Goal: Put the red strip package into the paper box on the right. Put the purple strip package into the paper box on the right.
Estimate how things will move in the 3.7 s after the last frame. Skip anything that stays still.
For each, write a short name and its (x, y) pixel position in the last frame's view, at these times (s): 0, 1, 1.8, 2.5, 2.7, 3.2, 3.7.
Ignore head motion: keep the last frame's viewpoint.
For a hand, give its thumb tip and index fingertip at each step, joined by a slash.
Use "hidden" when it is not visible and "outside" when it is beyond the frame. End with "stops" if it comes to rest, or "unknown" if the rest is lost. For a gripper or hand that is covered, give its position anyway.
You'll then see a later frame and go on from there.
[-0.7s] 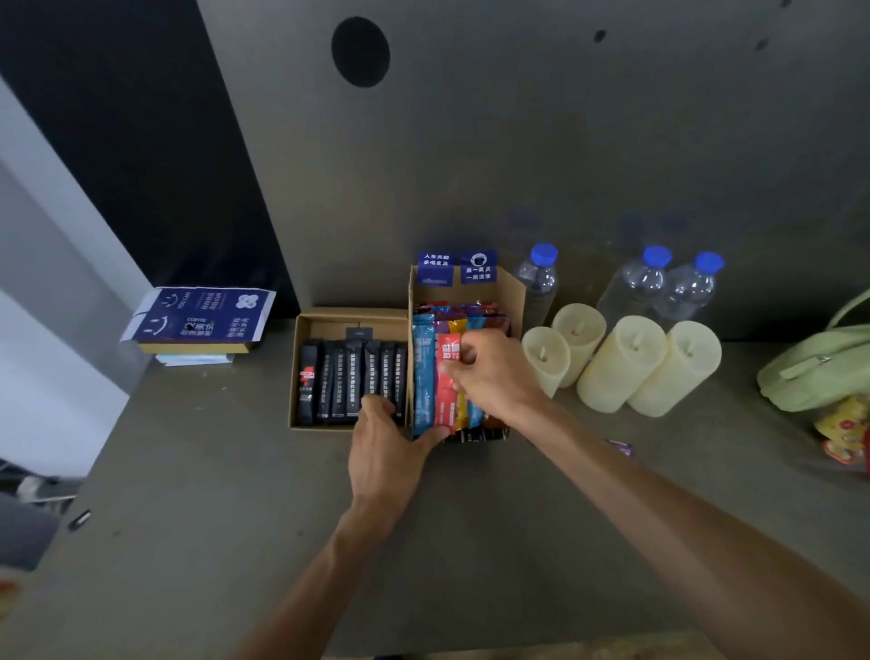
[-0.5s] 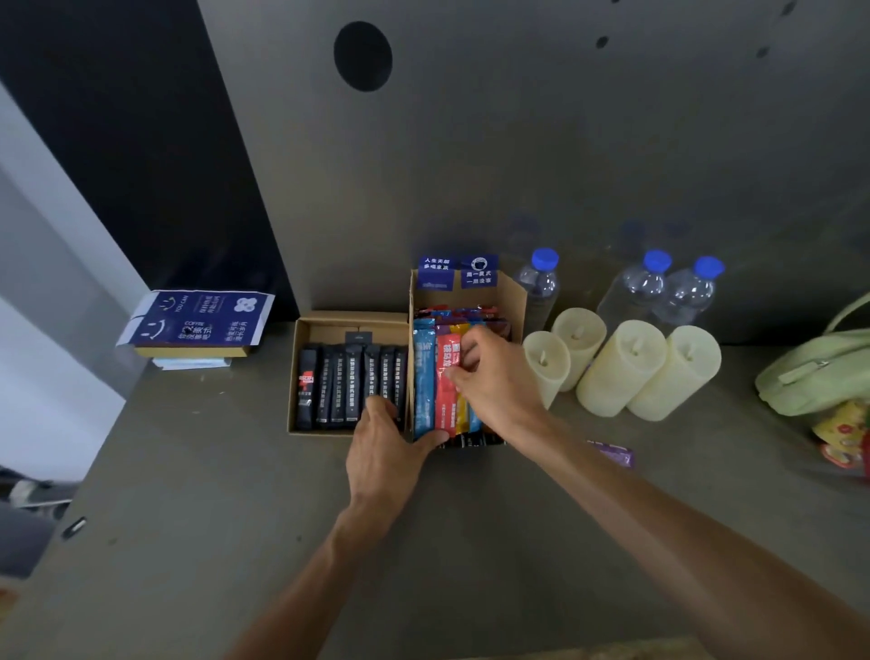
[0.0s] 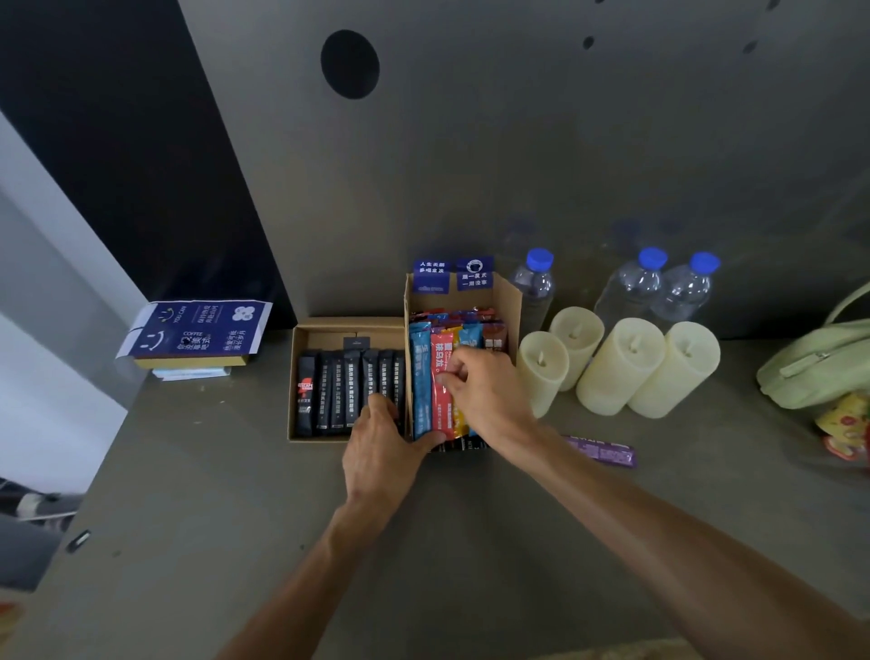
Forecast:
purple strip package: (600, 450) (575, 449) (634, 484) (533, 411) (491, 397) (465, 387) (468, 388)
left hand: (445, 434)/(397, 412) (536, 476)/(551, 465) (569, 478)/(576, 479) (506, 444)/(496, 454) (456, 448)/(447, 449) (465, 443)/(460, 410) (466, 440)/(461, 402)
right hand: (436, 375)/(447, 375) (565, 433)/(564, 440) (647, 455)/(642, 474) (527, 373)/(527, 377) (477, 352)/(480, 352) (453, 364)/(449, 326) (457, 361)/(457, 323)

